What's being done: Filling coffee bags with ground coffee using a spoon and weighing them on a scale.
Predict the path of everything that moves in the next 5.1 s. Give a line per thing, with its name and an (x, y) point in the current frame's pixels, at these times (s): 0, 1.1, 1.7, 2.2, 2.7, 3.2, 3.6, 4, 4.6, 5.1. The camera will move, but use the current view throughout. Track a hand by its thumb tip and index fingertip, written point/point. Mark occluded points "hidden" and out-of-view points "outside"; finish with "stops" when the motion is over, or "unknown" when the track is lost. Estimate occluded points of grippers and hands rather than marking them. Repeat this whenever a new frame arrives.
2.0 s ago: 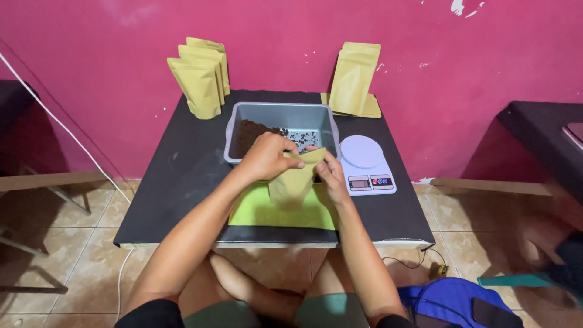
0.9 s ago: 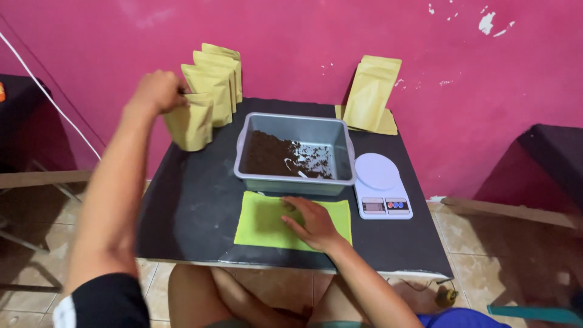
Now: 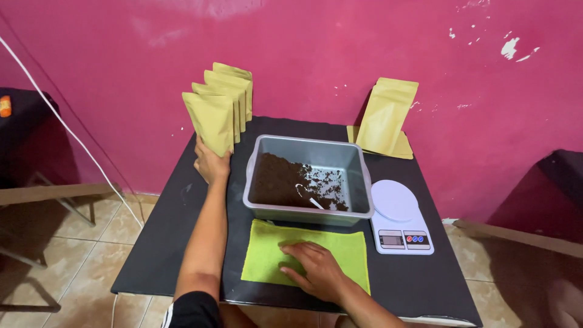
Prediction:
filled kraft paper pouch: (211, 123) (217, 127) (217, 127) (217, 127) (215, 129) (217, 195) (314, 240) (318, 253) (316, 266) (313, 265)
left hand: (231, 151)/(198, 135) (237, 165)/(197, 143) (240, 163)/(199, 143) (243, 162)/(201, 142) (238, 152)/(194, 134) (251, 217)/(188, 185) (333, 264)/(277, 228) (327, 253)/(290, 203) (339, 239)/(328, 237) (317, 236)/(310, 231)
right hand: (283, 269)/(283, 249) (282, 271)/(283, 251) (281, 270)/(282, 251) (278, 274)/(278, 256) (280, 271)/(280, 253) (287, 270)/(288, 246) (339, 253)/(363, 219) (344, 243)/(349, 222) (344, 246)/(345, 251) (345, 244)/(347, 251)

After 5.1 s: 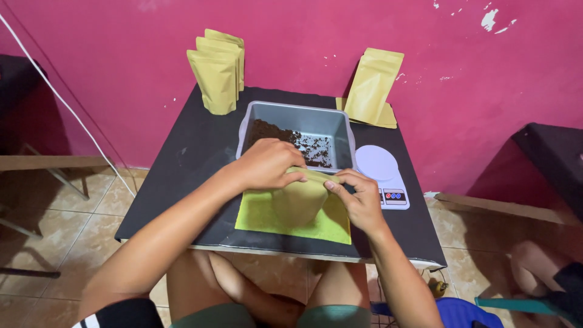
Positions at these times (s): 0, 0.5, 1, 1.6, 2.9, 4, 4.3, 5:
filled kraft paper pouch: (299, 198) (297, 196) (297, 191) (292, 184) (206, 90) (211, 89) stops
empty foil-lined kraft pouch: (372, 89) (372, 89) (372, 89) (372, 89) (372, 89) (360, 60) (271, 95) (311, 86)
left hand: (302, 176)/(297, 174) (280, 173)/(274, 171) (285, 169)/(269, 161) (309, 209)/(265, 184) (232, 119)/(187, 97) (199, 62)/(183, 50) (239, 88)/(242, 84) (294, 123)/(282, 123)
right hand: (327, 183)/(329, 190) (326, 184)/(328, 190) (327, 180)/(328, 188) (360, 151)/(353, 147) (397, 107)/(408, 103) (337, 89)/(386, 46) (302, 132)/(295, 68) (321, 133)/(317, 77)

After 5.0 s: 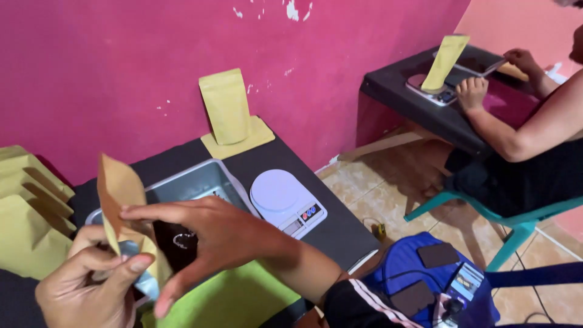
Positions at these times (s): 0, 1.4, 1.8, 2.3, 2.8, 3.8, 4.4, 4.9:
empty foil-lined kraft pouch: (130, 223) (137, 219) (115, 230) (110, 229) (107, 210) outside outside outside
left hand: (145, 262)/(127, 275) (185, 214)/(110, 183) (173, 218)/(80, 197) (169, 219)/(90, 187) (160, 209)/(77, 181) outside outside outside
right hand: (172, 315)/(129, 215) (180, 196)/(183, 193) (175, 194)/(187, 200) (159, 205)/(157, 164) (152, 233)/(153, 200) (184, 198)/(194, 200) (248, 194)/(250, 189) (220, 225)/(222, 222)

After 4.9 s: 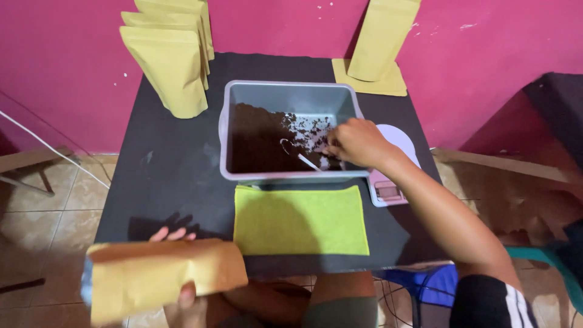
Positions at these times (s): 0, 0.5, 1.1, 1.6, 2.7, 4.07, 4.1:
empty foil-lined kraft pouch: (164, 275) (182, 274) (198, 273) (161, 291) (169, 277) (175, 281) (176, 281)
small white plastic spoon: (302, 158) (301, 158) (306, 148) (304, 139) (309, 146) (332, 155) (329, 154)
right hand: (334, 151)/(336, 149) (323, 168)/(325, 169) (328, 166)/(341, 161) (318, 136)/(318, 131) (317, 136)/(313, 139) (345, 139)/(342, 141) (338, 142)/(335, 146)

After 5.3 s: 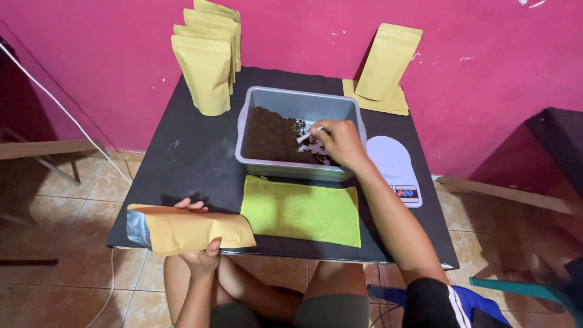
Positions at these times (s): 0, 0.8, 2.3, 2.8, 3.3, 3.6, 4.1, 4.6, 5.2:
empty foil-lined kraft pouch: (189, 231) (191, 228) (193, 229) (193, 230) (189, 221) (228, 127) (266, 138) (260, 137) (270, 140)
small white plastic spoon: (306, 136) (330, 124) (316, 137) (335, 142) (321, 129) (314, 127) (318, 127) (338, 124) (321, 130)
left hand: (217, 237)/(183, 202) (219, 236)/(185, 201) (221, 238)/(188, 204) (221, 237)/(186, 205) (218, 239)/(164, 198) (248, 147)/(200, 96) (259, 141)/(251, 98) (255, 139)/(248, 96) (263, 135)/(260, 100)
right hand: (316, 134)/(309, 133) (338, 126)/(335, 124) (326, 130)/(323, 131) (341, 130)/(336, 129) (319, 121)/(316, 122) (320, 119)/(316, 121) (325, 120)/(319, 123) (335, 119)/(333, 124) (327, 129)/(322, 127)

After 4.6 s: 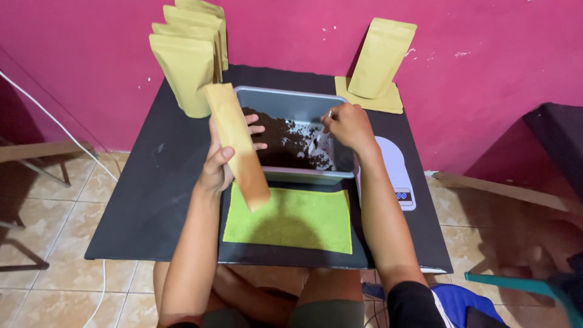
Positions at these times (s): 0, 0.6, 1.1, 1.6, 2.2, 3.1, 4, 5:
empty foil-lined kraft pouch: (237, 146) (248, 148) (247, 147) (243, 143) (160, 120) (198, 123) stops
small white plastic spoon: (323, 128) (306, 134) (301, 139) (311, 128) (288, 125) (280, 150) (312, 140) (314, 136)
left hand: (230, 149)/(224, 103) (239, 144)/(237, 105) (233, 144)/(239, 107) (225, 137)/(250, 114) (142, 114)/(185, 88) (176, 111)/(206, 100) stops
right hand: (319, 122)/(318, 127) (311, 133)/(307, 131) (313, 134)/(309, 132) (315, 125)/(315, 127) (288, 127)/(284, 127) (281, 153)/(276, 154) (310, 136)/(312, 138) (312, 134)/(311, 136)

